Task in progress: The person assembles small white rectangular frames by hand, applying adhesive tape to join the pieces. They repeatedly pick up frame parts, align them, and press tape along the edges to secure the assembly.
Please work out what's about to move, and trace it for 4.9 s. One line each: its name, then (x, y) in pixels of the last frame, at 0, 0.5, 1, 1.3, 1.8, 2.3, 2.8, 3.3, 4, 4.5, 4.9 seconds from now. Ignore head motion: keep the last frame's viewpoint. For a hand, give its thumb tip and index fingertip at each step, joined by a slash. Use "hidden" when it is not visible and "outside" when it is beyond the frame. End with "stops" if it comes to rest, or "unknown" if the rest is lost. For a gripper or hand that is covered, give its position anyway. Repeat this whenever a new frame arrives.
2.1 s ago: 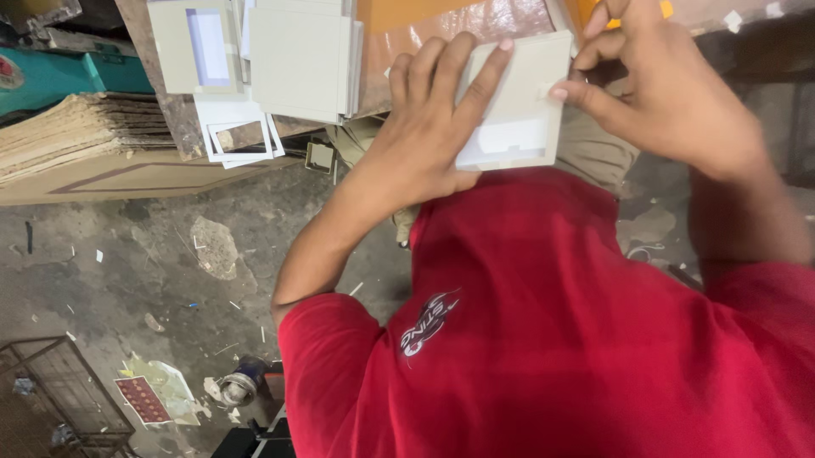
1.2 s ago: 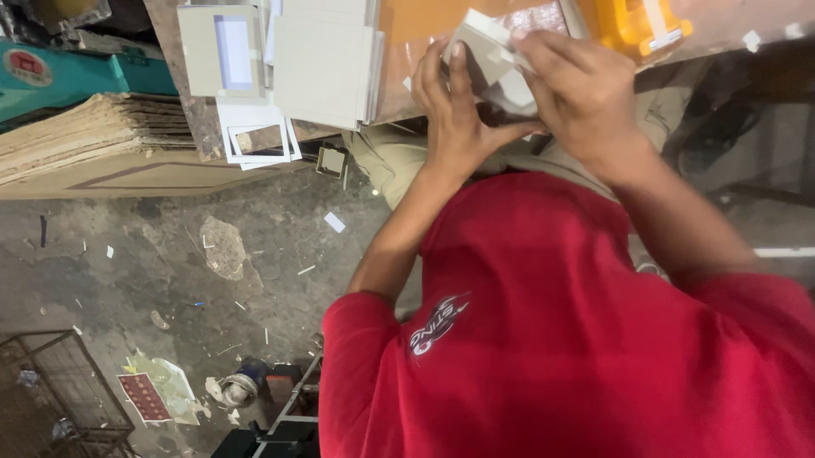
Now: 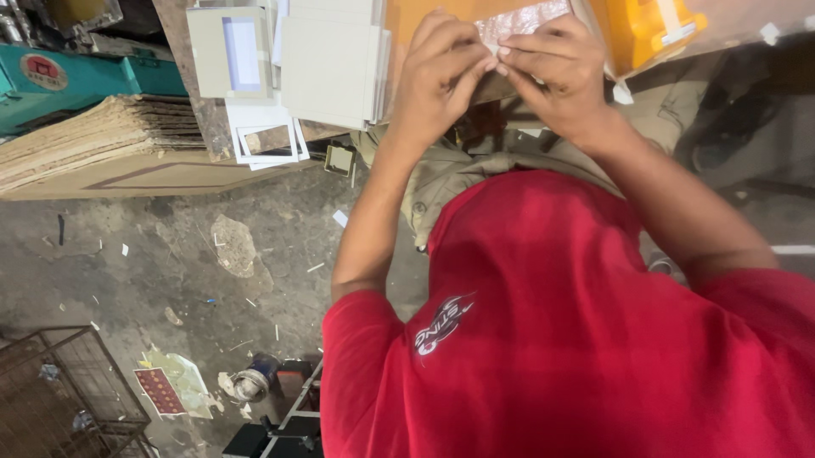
white cardboard window frame: (497, 61) (504, 80) (503, 83) (461, 55) (503, 54) (494, 58) (492, 55) (487, 53) (478, 50) (486, 56) (489, 67)
left hand: (490, 64)/(483, 54) (470, 26)/(461, 5) (469, 102)/(477, 70) (428, 86)/(420, 56) (483, 83)/(487, 52) (450, 77)/(469, 47) (447, 80)/(469, 41) (443, 80)/(460, 41) (451, 76)/(461, 46) (461, 73)/(467, 53) (472, 79)/(468, 65)
right hand: (502, 65)/(504, 54) (491, 96)/(526, 77) (501, 92)/(537, 63) (539, 85)/(575, 28) (517, 74)/(517, 37) (689, 30)/(701, 19) (696, 23)/(686, 29) (704, 58)/(711, 57) (508, 68)/(516, 33) (517, 58)/(523, 45) (518, 68)/(522, 55)

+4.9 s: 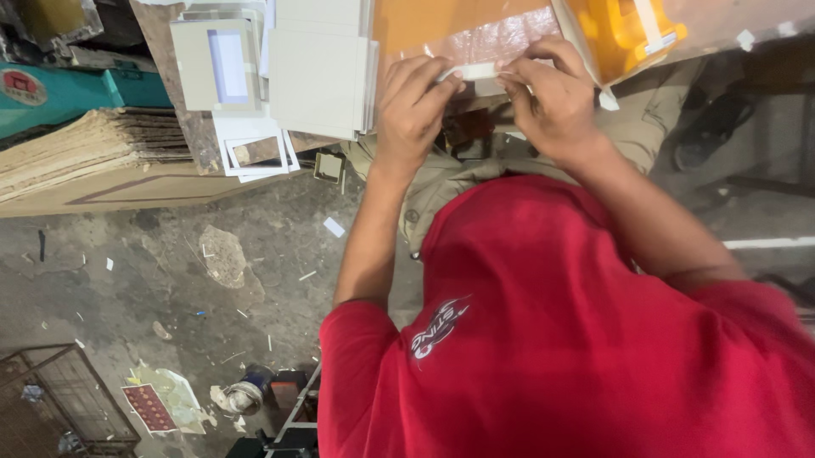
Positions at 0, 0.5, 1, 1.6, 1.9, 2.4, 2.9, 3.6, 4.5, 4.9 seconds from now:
white cardboard window frame: (476, 74) (491, 65) (484, 82) (477, 101) (488, 104) (472, 69) (480, 79) (476, 77) (483, 99) (466, 82)
left hand: (460, 85)/(455, 72) (458, 91)/(463, 74) (454, 91)/(470, 64) (454, 104)/(470, 76) (456, 132)/(477, 91) (450, 76)/(448, 65) (461, 95)/(456, 81) (460, 100)/(461, 78) (459, 124)/(463, 112) (448, 137)/(457, 113)
right hand: (504, 74)/(508, 62) (521, 92)/(528, 79) (514, 88)/(512, 65) (507, 89)/(515, 80) (507, 88)/(505, 9) (494, 73)/(498, 64) (486, 94)/(493, 74) (491, 85)/(493, 84) (500, 85)/(504, 59) (668, 56)/(676, 35)

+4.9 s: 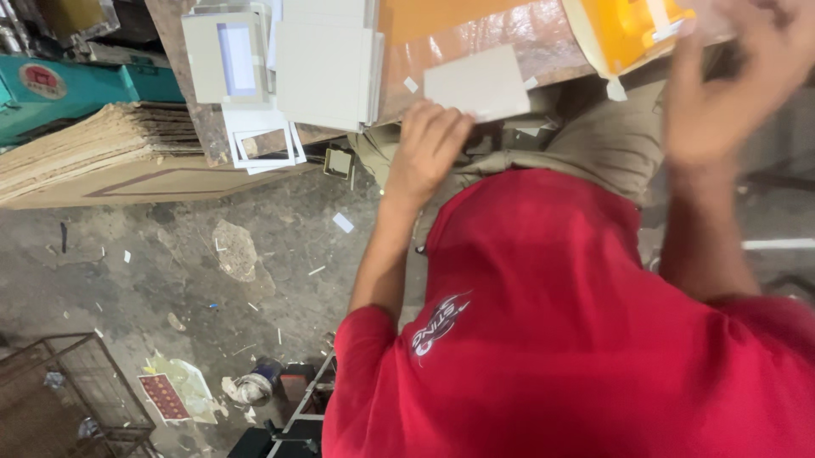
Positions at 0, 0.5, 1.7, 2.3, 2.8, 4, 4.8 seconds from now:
white cardboard window frame: (476, 85) (451, 48) (471, 45) (482, 52) (516, 54) (517, 96) (547, 154)
left hand: (458, 139)/(467, 115) (413, 105)/(401, 87) (440, 84)/(435, 62) (463, 56)/outside (489, 82)/(488, 31) (524, 96)/(518, 29) (548, 207)/(573, 202)
right hand: (679, 58)/(687, 37) (678, 17)/(672, 20) (675, 57)/(672, 65) (630, 90)/(636, 83) (603, 82)/(651, 21) (547, 90)/(547, 73) (547, 141)/(527, 114)

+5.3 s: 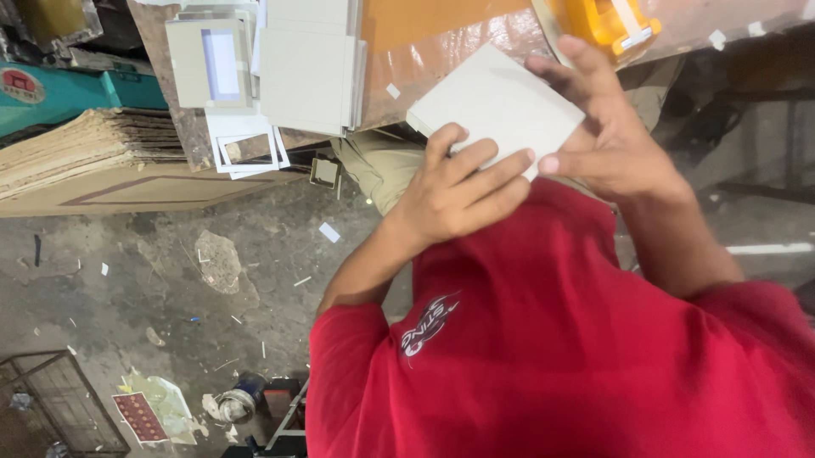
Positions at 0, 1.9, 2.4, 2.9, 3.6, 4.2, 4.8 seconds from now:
white cardboard window frame: (497, 114) outside hidden hidden hidden hidden hidden
white cardboard window frame: hidden hidden hidden (338, 67) (340, 89) (447, 62) (443, 110)
left hand: (508, 184)/(517, 182) (463, 32)/outside unknown
right hand: (549, 169)/(560, 49) (527, 124)/(524, 115) (535, 134)/(538, 119) (540, 144)/(543, 133) (512, 167)/(513, 141) (533, 56)/(534, 45) (514, 62)/(522, 37)

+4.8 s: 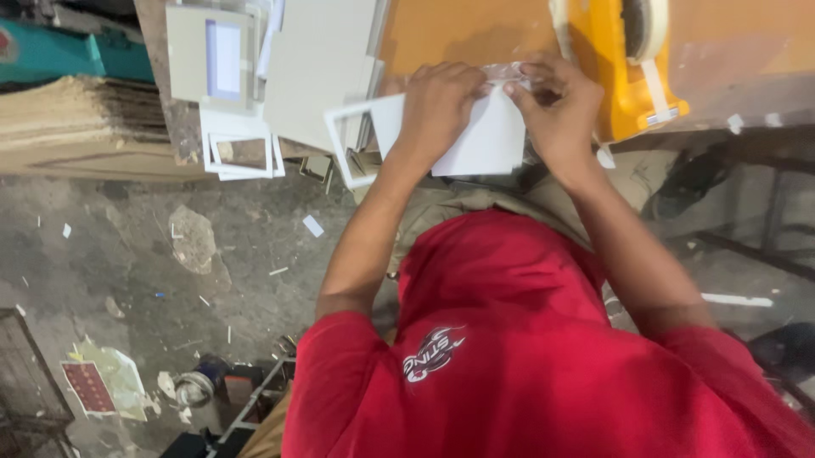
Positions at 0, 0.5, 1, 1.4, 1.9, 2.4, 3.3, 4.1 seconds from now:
small piece of white tape: hidden hidden hidden hidden (662, 137) (673, 155) (698, 119) (705, 118)
left hand: (482, 90)/(484, 81) (471, 82)/(474, 73) (466, 81)/(472, 76) (472, 84)/(473, 80) (470, 86)/(470, 80) (470, 87)/(471, 81) (468, 89)/(469, 82) (500, 115)/(496, 106)
right hand: (517, 93)/(528, 70) (500, 85)/(512, 93) (665, 111)/(666, 107) (667, 121)/(673, 122) (669, 147)/(702, 129) (682, 160)/(690, 155) (661, 151)/(653, 157) (631, 172)/(718, 130)

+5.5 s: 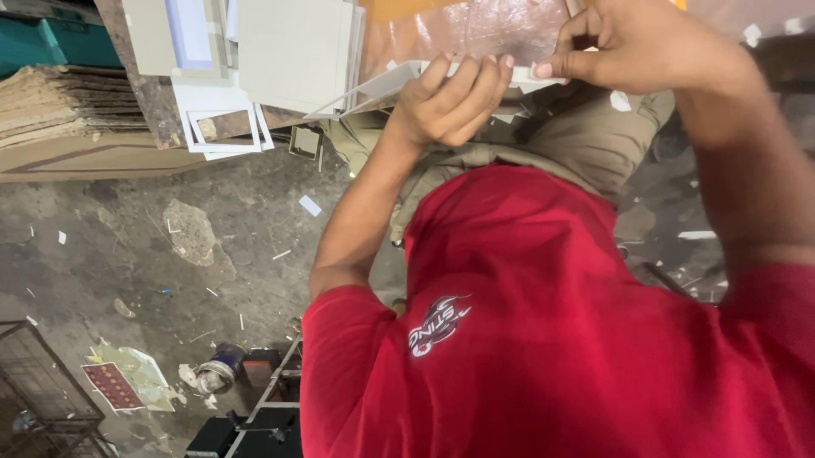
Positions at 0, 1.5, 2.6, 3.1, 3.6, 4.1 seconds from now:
white cardboard window frame: (427, 81) (460, 102) (461, 113) (464, 105) (444, 76) (446, 91)
small piece of white tape: hidden hidden hidden (561, 49) (548, 98) (547, 112)
left hand: (485, 71)/(506, 55) (471, 15)/(471, 1) (479, 23)/(485, 10) (505, 51)/(511, 37) (509, 97)/(510, 95) (519, 115)/(515, 114)
right hand: (550, 68)/(548, 59) (502, 15)/(505, 12) (503, 30)/(513, 16) (577, 58)/(614, 24) (567, 96)/(603, 51) (564, 112)/(604, 76)

